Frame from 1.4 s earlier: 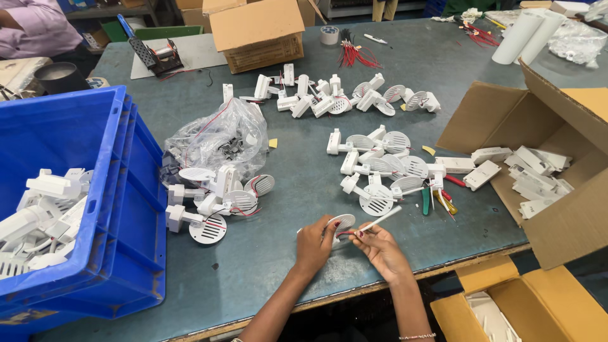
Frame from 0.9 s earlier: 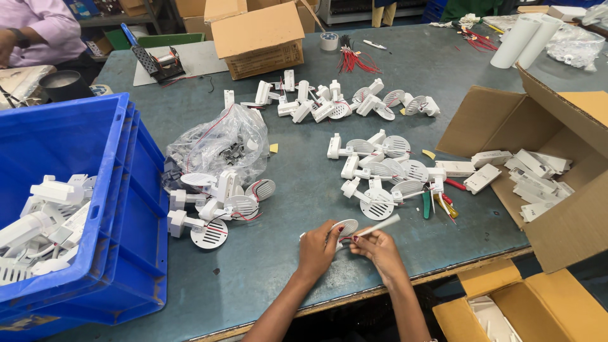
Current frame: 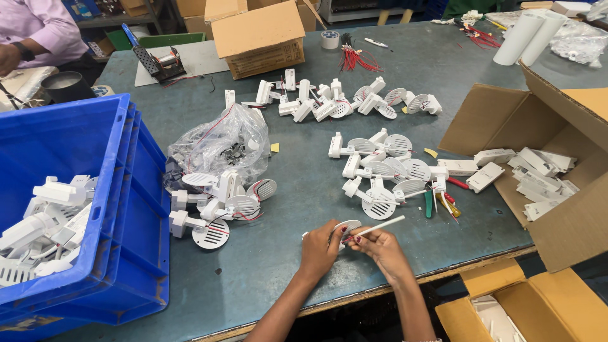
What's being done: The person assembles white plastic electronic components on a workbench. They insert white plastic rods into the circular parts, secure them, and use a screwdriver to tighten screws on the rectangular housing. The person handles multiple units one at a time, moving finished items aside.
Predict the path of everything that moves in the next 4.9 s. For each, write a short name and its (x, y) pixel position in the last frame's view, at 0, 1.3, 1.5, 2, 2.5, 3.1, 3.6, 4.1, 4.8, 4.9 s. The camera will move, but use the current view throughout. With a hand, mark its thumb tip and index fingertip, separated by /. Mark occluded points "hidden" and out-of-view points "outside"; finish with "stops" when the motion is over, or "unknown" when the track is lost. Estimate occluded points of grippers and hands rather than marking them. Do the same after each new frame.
white plastic rod: (382, 225) (364, 228) (372, 232) (373, 230) (364, 218) (358, 228) (358, 230) (359, 232) (351, 232) (352, 232)
right hand: (358, 239)/(353, 232) (356, 232)/(352, 231) (357, 238)/(351, 233) (356, 236)/(352, 236) (350, 232)/(349, 240) (346, 233)/(346, 232) (356, 227)/(351, 229) (360, 234)/(354, 230) (344, 233)/(343, 236) (343, 235)/(343, 236)

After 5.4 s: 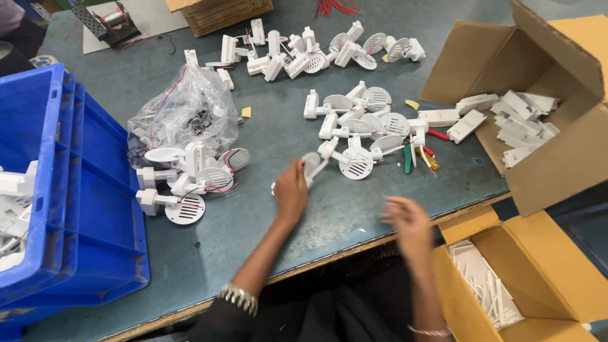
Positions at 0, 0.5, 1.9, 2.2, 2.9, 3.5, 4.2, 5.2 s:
white lamp fitting with round slotted plate: (306, 166) (308, 139) (303, 136) stops
white lamp fitting with round slotted plate: (174, 205) (174, 205) (167, 224) (189, 240) (295, 237) stops
left hand: (300, 165)/(302, 166) (304, 147)/(290, 118) (167, 232)/(176, 218) (201, 229)/(203, 225) (308, 213)/(313, 208) (311, 214)/(313, 217) (313, 215)/(314, 213) (310, 211)/(309, 185)
right hand: (392, 208)/(390, 202) (448, 256)/(448, 256) unknown

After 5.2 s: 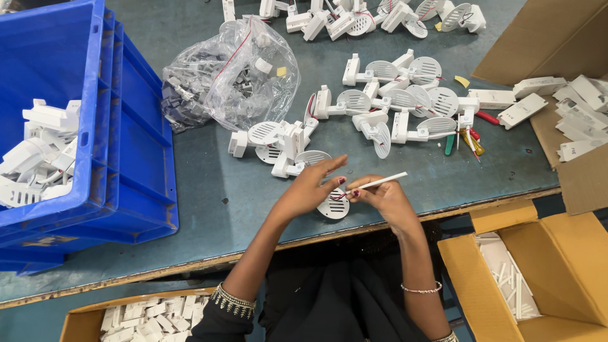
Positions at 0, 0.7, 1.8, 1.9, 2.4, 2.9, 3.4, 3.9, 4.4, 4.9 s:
white lamp fitting with round slotted plate: (327, 202) (323, 198) (326, 187) (326, 190) stops
white plastic rod: (380, 181) (365, 184) (357, 167) (352, 167) (365, 181) (363, 176) (361, 174) (358, 184) (356, 182) (346, 184)
left hand: (343, 181)/(346, 154) (333, 179)/(347, 162) (327, 203)/(318, 182) stops
right hand: (355, 192)/(350, 187) (343, 193)/(340, 189) (341, 185)/(337, 183) (338, 187)/(336, 185) (350, 184)/(346, 181) (345, 182)/(341, 181) (341, 183)/(337, 194) (344, 192)/(337, 190) (334, 191)/(335, 191) (335, 191)/(336, 192)

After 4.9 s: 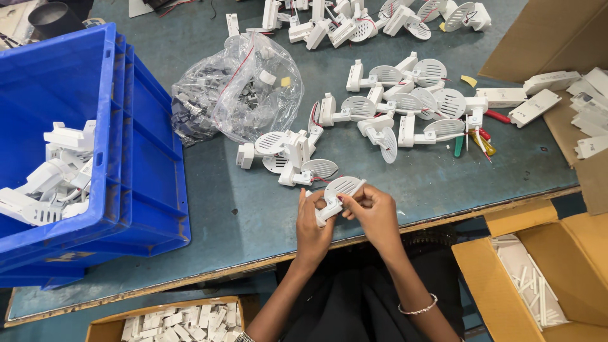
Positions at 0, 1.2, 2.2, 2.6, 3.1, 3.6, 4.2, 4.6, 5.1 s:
white lamp fitting with round slotted plate: (335, 199) (340, 201) (406, 120) (413, 113) stops
white lamp fitting with round slotted plate: (309, 171) (309, 171) (309, 171) (309, 171) (322, 175) (349, 162) (357, 169) (363, 173) (351, 179)
white plastic rod: hidden hidden hidden hidden hidden hidden (532, 220) (426, 177) (424, 168)
left hand: (336, 210)/(327, 193) (337, 212)/(330, 194) (397, 140)/(386, 116) (413, 141)/(408, 110) (325, 174)/(330, 168) (336, 189)/(344, 169) (349, 191)/(359, 184) (378, 189)/(382, 186) (382, 194)/(383, 190)
right hand: (343, 198)/(344, 199) (345, 202)/(346, 206) (510, 219)/(505, 216) (505, 273)/(505, 266) (480, 279)/(476, 272) (505, 273)/(498, 272) (525, 240)/(511, 231) (406, 189)/(404, 182) (402, 183)/(402, 178)

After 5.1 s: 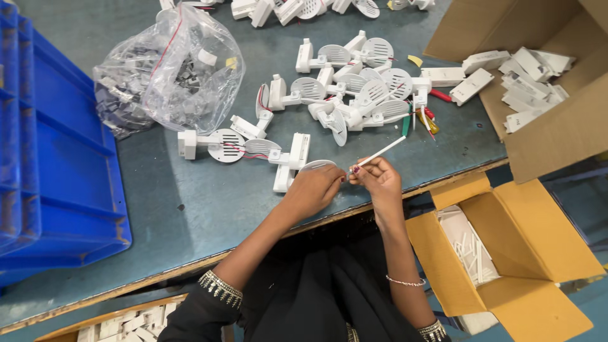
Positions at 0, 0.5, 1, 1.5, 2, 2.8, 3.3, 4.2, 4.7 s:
white plastic rod: (380, 152) (376, 159) (368, 155) (369, 171) (354, 170) (365, 178) (363, 174) (362, 182) (360, 180)
left hand: (340, 180)/(341, 177) (341, 183)/(342, 178) (338, 184)/(338, 167) (322, 178)/(327, 163) (322, 174)/(318, 169) (321, 195)/(317, 184) (320, 194)/(320, 184) (312, 190)/(317, 187) (314, 194)/(317, 191)
right hand: (359, 168)/(359, 163) (355, 174)/(354, 165) (351, 177)/(349, 169) (347, 181)/(344, 176) (343, 180)/(336, 182) (344, 183)/(334, 181) (347, 182)/(337, 183) (337, 185)/(329, 181) (335, 183)/(328, 181)

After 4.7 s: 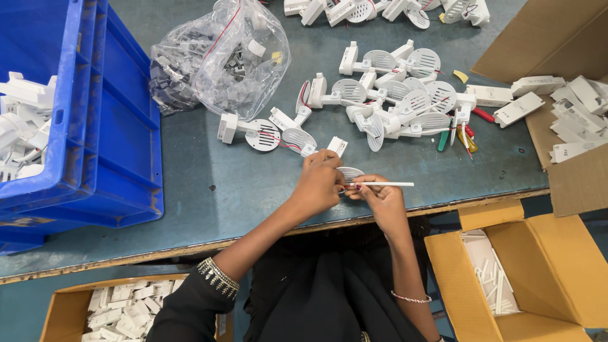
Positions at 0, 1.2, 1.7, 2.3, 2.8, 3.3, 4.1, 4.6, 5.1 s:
white plastic rod: (385, 184) (368, 183) (361, 188) (356, 186) (354, 186) (356, 186) (353, 189) stops
left hand: (338, 191)/(340, 188) (331, 192)/(345, 178) (331, 191)/(344, 174) (329, 192)/(344, 176) stops
right hand: (359, 184)/(353, 181) (345, 183)/(342, 183) (350, 190)/(349, 179) (350, 190)/(347, 185) (355, 182)/(351, 185) (349, 186)/(345, 185) (352, 188)/(352, 184) (345, 190)/(342, 184) (350, 188)/(345, 183)

